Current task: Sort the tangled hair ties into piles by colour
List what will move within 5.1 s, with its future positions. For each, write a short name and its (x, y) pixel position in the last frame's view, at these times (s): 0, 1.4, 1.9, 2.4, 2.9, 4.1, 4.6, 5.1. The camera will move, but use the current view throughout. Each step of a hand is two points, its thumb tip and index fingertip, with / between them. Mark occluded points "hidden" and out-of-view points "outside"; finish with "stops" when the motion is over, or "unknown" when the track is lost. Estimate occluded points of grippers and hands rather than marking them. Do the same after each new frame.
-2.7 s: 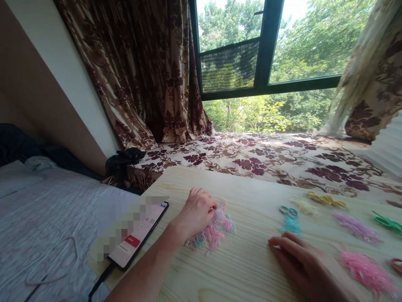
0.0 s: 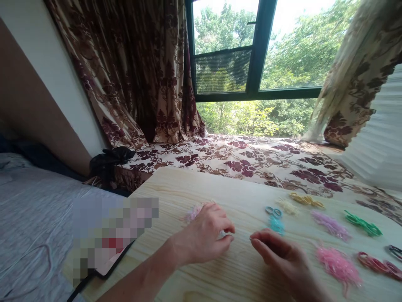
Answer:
small pale yellow hair tie: (234, 239) (239, 259) (240, 249) (247, 250) (252, 245) (295, 203) hidden hidden
left hand: (232, 236)/(234, 236) (236, 254)/(234, 253) (236, 242)/(237, 248) (242, 247)/(243, 250) (239, 239)/(240, 245) (215, 205)/(219, 209) (202, 198)/(204, 201) (203, 201)/(205, 204)
right hand: (253, 235)/(252, 242) (260, 243)/(251, 243) (258, 246)/(250, 246) (256, 247)/(249, 243) (257, 245)/(252, 253) (294, 201)/(296, 203) (274, 223)/(268, 223) (256, 250)/(252, 252)

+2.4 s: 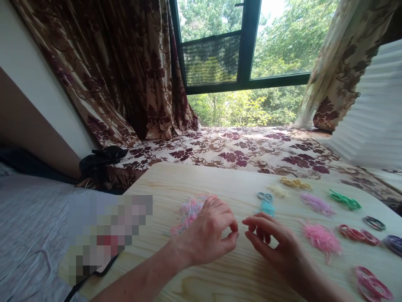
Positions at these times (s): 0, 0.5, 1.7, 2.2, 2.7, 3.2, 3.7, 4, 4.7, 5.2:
small pale yellow hair tie: (239, 234) (245, 228) (285, 187) hidden hidden hidden hidden hidden hidden hidden
small pale yellow hair tie: hidden hidden hidden hidden hidden hidden hidden (209, 189) (226, 211) (241, 227)
left hand: (235, 231)/(236, 235) (232, 225)/(233, 230) (208, 195)/(212, 198) (196, 189)/(198, 192) (198, 193)/(199, 195) (201, 188)/(204, 190) (204, 187)/(207, 191) (205, 188)/(206, 193) (222, 206)/(222, 212) (236, 224)/(237, 230)
right hand: (248, 230)/(241, 227) (248, 228)/(245, 236) (284, 185)/(286, 187) (265, 207)/(260, 207) (249, 233)/(245, 235) (249, 232)/(246, 237) (250, 231)/(245, 236) (250, 232)/(245, 236) (251, 227)/(245, 230) (249, 230)/(243, 228)

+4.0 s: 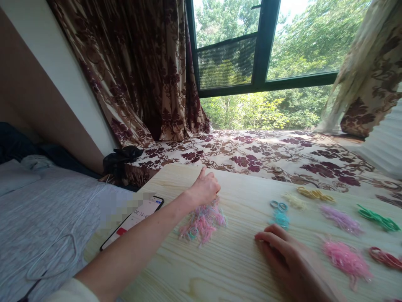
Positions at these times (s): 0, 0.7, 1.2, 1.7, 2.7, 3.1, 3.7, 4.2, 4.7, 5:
small pale yellow hair tie: (219, 193) (235, 217) (251, 235) (294, 209) (288, 198) hidden hidden hidden hidden hidden
small pink hair tie: hidden hidden hidden hidden hidden hidden hidden hidden (215, 197) (248, 226)
left hand: (214, 191)/(215, 196) (231, 211)/(232, 218) (246, 231)/(246, 237) (236, 219)/(243, 219) (224, 203)/(230, 203) (218, 197)/(223, 197) (211, 197)/(213, 201) (210, 193)/(212, 197) (213, 195)/(215, 200) (246, 223)/(244, 227)
right hand: (260, 241)/(255, 245) (262, 236)/(255, 238) (260, 239)/(253, 236) (298, 215)/(293, 216) (306, 207)/(288, 198) (285, 213)/(269, 202) (263, 235)/(252, 234) (258, 236)/(253, 243) stops

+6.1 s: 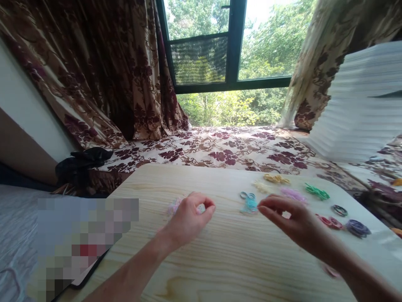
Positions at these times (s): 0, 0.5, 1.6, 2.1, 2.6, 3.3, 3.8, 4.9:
small pink hair tie: (257, 207) (300, 216) hidden hidden hidden hidden hidden hidden
small lilac hair tie: hidden hidden hidden (207, 210) (219, 223) (228, 225) (235, 219) (307, 196)
left hand: (212, 206)/(215, 211) (202, 195)/(204, 197) (202, 201)/(206, 202) (203, 205)/(205, 209) (216, 216)/(219, 222) (223, 223)/(224, 227) (216, 214)/(218, 218) (203, 203)/(213, 206)
right hand: (259, 207)/(260, 214) (297, 213)/(307, 227) (235, 231)/(238, 246) (237, 232)/(239, 246) (233, 224)/(228, 223) (232, 228)/(232, 232) (237, 219)/(236, 228) (310, 196)/(308, 197)

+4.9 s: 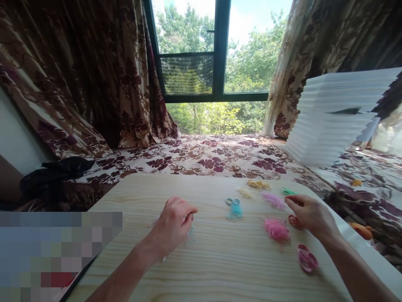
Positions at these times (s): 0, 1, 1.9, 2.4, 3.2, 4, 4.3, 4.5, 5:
small light blue hair tie: hidden (204, 226) (215, 232) (222, 225) (240, 207) hidden hidden hidden hidden
small light blue hair tie: hidden hidden hidden hidden hidden (191, 241) (191, 239) (191, 240) (202, 233)
left hand: (189, 212)/(200, 214) (206, 222)/(204, 220) (210, 231)/(212, 229) (209, 227)/(210, 222) (188, 205)/(192, 207) (187, 242)/(186, 244) (185, 238)/(185, 245) (183, 235)/(183, 245) (198, 229)/(199, 235)
right hand: (285, 199)/(284, 200) (217, 228)/(214, 232) (216, 229)/(215, 241) (223, 224)/(224, 232) (241, 207)/(239, 208) (218, 237)/(215, 246) (217, 238)/(214, 247) (217, 238)/(214, 246) (218, 234)/(213, 237)

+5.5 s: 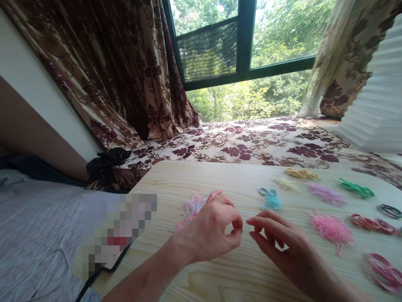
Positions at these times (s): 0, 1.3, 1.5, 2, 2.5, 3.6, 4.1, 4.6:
small light blue hair tie: (244, 226) (279, 199) (278, 202) hidden hidden hidden hidden hidden
small translucent pastel hair tie: hidden hidden hidden (222, 213) (223, 213) (248, 224) (251, 228) (260, 215)
left hand: (238, 226)/(242, 233) (214, 199)/(219, 201) (213, 199)/(218, 203) (217, 208)/(221, 212) (217, 208)/(220, 217) (245, 223)/(247, 223) (247, 227)/(250, 227) (234, 211)/(239, 213)
right hand: (253, 231)/(244, 228) (283, 200)/(278, 203) (287, 200)/(280, 199) (258, 223)/(248, 223) (257, 225)/(250, 229) (254, 231)/(250, 226) (253, 229)/(250, 234) (265, 216)/(262, 220)

